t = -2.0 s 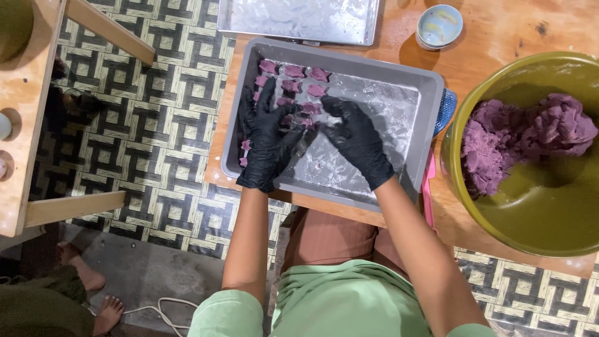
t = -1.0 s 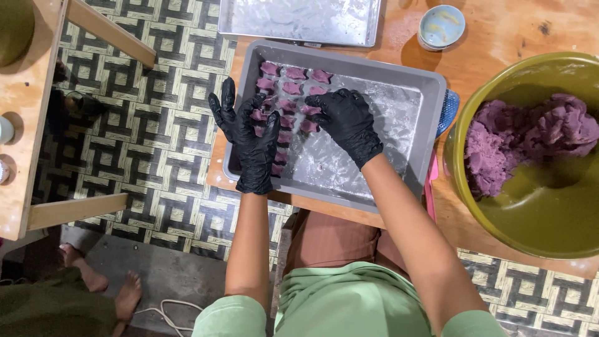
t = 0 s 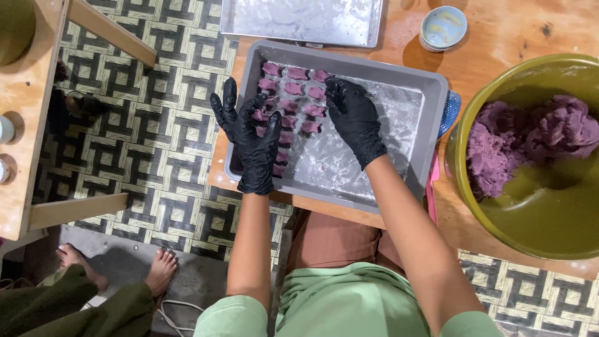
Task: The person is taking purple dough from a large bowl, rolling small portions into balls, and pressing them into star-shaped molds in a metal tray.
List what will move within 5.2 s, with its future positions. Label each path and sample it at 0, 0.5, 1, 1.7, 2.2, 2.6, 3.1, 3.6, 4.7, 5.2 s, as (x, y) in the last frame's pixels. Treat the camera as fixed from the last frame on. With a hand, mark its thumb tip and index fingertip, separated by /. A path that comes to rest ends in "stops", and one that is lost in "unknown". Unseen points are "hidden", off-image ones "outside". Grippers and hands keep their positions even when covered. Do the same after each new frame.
small metal cookie cutter: (270, 105) (274, 105) (363, 146) (402, 174) stops
small portion of purple dough: hidden hidden hidden (501, 146) (561, 134) outside outside outside outside outside
left hand: (281, 110)/(264, 96) (283, 111)/(269, 99) (371, 153)/(362, 134) (401, 181)/(403, 166) stops
right hand: (327, 99)/(330, 81) (452, 128)/(469, 102) (459, 162)/(470, 126) (495, 156)/(504, 132) (565, 139)/(566, 117) outside outside outside outside outside

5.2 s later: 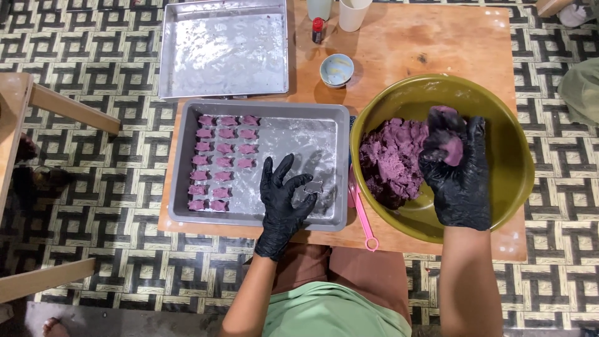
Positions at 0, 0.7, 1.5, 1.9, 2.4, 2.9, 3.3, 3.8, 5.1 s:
small portion of purple dough: (452, 150) (453, 138) (468, 131) (471, 151) (468, 135) (456, 140) (459, 145) (458, 137) (486, 152)
right hand: (478, 121)/(455, 113) (479, 122)/(448, 108) (495, 123)/(457, 100) (498, 125)/(477, 136) (503, 123)/(464, 104) (489, 126)/(470, 114) (485, 128)/(459, 119) (493, 125)/(465, 104) (509, 130)/(489, 147)

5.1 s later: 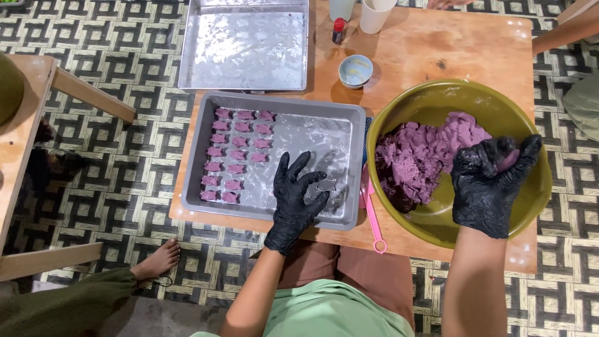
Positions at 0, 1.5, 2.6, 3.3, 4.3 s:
small portion of purple dough: (507, 159) (483, 155) (455, 137) (473, 142) (468, 133)
right hand: (532, 138)/(510, 154) (500, 129)/(491, 146) (475, 135)/(460, 122) (501, 129)/(478, 121) (479, 131)/(475, 119)

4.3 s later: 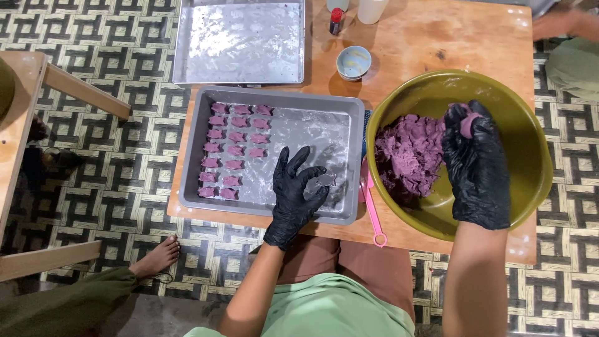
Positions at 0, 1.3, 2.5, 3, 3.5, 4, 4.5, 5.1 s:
small metal cookie cutter: (326, 180) (326, 179) (326, 180) (326, 181) (327, 181) (345, 175) (369, 167) (415, 164)
small portion of purple dough: (469, 124) (458, 131) (465, 132) (464, 134) (458, 127) (463, 134) (425, 140) (412, 164)
left hand: (324, 185)/(321, 171) (326, 184)/(323, 170) (326, 185)/(322, 170) (329, 186)/(326, 171) (325, 185)/(322, 171) (329, 188)/(326, 174) (367, 181)/(360, 161) (415, 173)/(414, 148)
right hand: (481, 123)/(476, 110) (471, 127)/(467, 109) (456, 134)/(455, 133) (474, 127)/(473, 116) (464, 126)/(465, 110) (465, 123)/(468, 118) (447, 139)/(441, 130) (443, 161)/(417, 149)

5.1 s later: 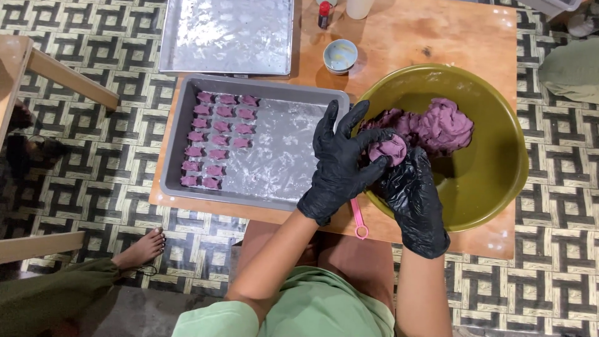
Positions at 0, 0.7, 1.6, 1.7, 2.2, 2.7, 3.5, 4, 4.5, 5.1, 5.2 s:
small metal cookie cutter: (389, 148) (392, 147) (397, 143) stops
small portion of purple dough: (388, 150) (391, 149) (398, 144) (399, 144) (403, 143) (403, 144) (403, 142) (404, 143) (399, 144) stops
left hand: (390, 157)/(389, 131) (387, 152)/(390, 131) (399, 149)/(400, 125) (399, 150)/(400, 125) (396, 152)/(397, 133) (396, 149)/(396, 135) (397, 148)/(396, 132) (394, 150)/(396, 133) (385, 148)/(391, 132) (389, 148)/(392, 121) (388, 147)/(391, 125)
right hand: (418, 146)/(394, 135) (424, 147)/(396, 138) (428, 144)/(400, 132) (427, 144)/(401, 131) (428, 143)/(404, 132) (426, 148)/(405, 131) (428, 147)/(403, 127) (411, 151)/(403, 129) (398, 157)/(402, 137) (406, 154)/(409, 136) (404, 155)/(408, 136)

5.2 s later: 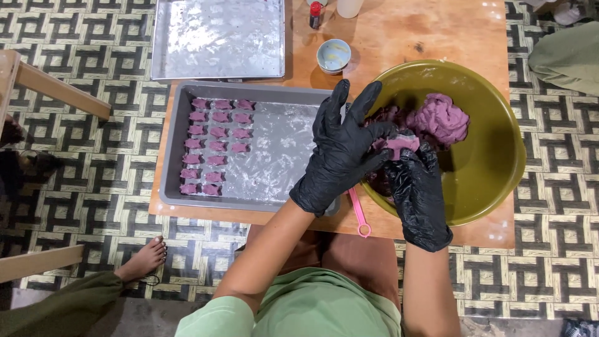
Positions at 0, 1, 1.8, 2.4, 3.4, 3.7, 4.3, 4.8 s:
small metal cookie cutter: (398, 142) (393, 143) (388, 146) (339, 145) (342, 176) (362, 173) (379, 166) (328, 169)
small portion of purple dough: (399, 145) (392, 147) (389, 149) (339, 145) (345, 176) (364, 173) (382, 167) (333, 170)
left hand: (389, 146)/(392, 124) (389, 151)/(390, 127) (394, 162)/(390, 131) (336, 152)/(338, 137) (341, 185)/(337, 166) (366, 185)/(363, 159) (378, 176)/(380, 148) (326, 178)/(322, 157)
right hand: (405, 153)/(408, 134) (408, 144)/(393, 131) (421, 153)/(410, 134) (436, 145)/(439, 104) (350, 184)/(359, 159) (367, 180)/(375, 159) (388, 176)/(398, 152) (339, 182)/(350, 163)

